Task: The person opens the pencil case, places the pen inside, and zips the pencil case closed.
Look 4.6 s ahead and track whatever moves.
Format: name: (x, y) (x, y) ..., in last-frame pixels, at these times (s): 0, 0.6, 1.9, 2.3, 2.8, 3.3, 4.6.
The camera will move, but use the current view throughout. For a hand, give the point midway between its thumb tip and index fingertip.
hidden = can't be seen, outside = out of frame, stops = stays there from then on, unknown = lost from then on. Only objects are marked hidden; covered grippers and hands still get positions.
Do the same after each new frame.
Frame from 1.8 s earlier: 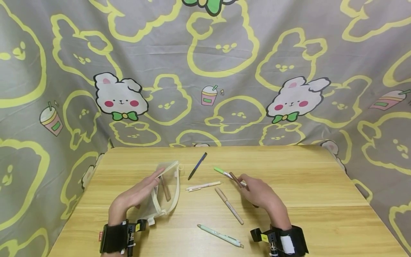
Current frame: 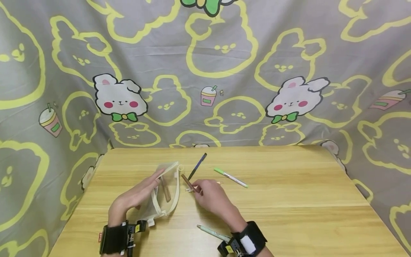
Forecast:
brown pen: (194, 190) (170, 190) hidden hidden hidden hidden hidden
right hand: (197, 192) (172, 187) (221, 172) (231, 173) (234, 176) (234, 178) (226, 178)

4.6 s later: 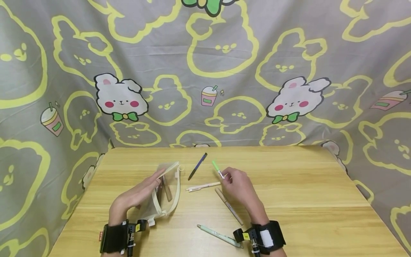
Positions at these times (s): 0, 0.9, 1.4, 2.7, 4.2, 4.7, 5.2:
white pen with bright green cap: (223, 177) (211, 181) (193, 186) hidden hidden hidden hidden
thick mint green pen: (220, 236) (220, 236) (220, 236) (220, 236) (218, 234) (218, 232) (214, 223)
right hand: (227, 178) (216, 183) (197, 187) (202, 178) (216, 230) (218, 229) (215, 222)

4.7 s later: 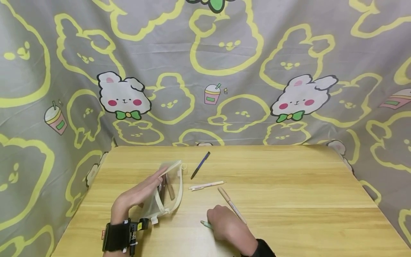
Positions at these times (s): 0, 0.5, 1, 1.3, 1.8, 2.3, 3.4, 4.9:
thick mint green pen: (221, 231) (217, 223) (214, 211) (211, 202) (204, 194) (198, 191) (168, 189) (167, 190)
right hand: (221, 229) (218, 222) (213, 208) (208, 199) (203, 193) (198, 189) (176, 179) (235, 196)

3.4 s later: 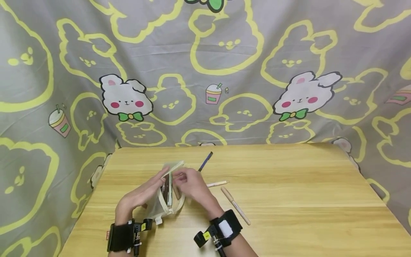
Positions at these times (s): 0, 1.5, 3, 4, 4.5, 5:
beige capped pen: (236, 206) (235, 205) (225, 191) (212, 191) (197, 189) (175, 189)
right hand: (179, 179) (237, 196) (224, 189) (215, 192) (199, 189) (178, 183)

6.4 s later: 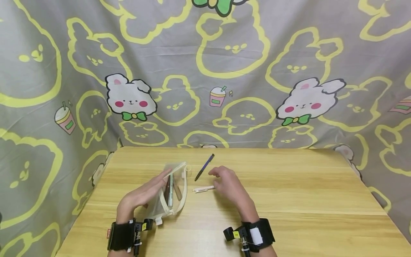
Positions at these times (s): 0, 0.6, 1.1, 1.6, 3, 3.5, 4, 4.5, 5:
cream white click pen: (209, 188) (210, 188) (211, 186) (213, 186) (180, 187) (173, 194) hidden hidden hidden
right hand: (216, 179) (216, 190) (217, 188) (217, 190) (182, 187) (176, 183) (197, 172) (208, 170) (211, 171)

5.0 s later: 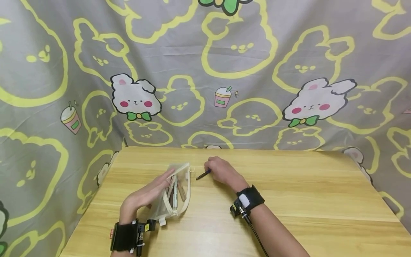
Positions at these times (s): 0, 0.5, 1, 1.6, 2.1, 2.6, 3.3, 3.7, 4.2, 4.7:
blue and black pen: (210, 170) (216, 168) (222, 173) (221, 181) (194, 192) (174, 192) hidden hidden hidden hidden
right hand: (215, 173) (220, 169) (227, 173) (223, 178) (197, 190) (177, 182) (210, 176) (206, 172) (197, 170) (198, 170)

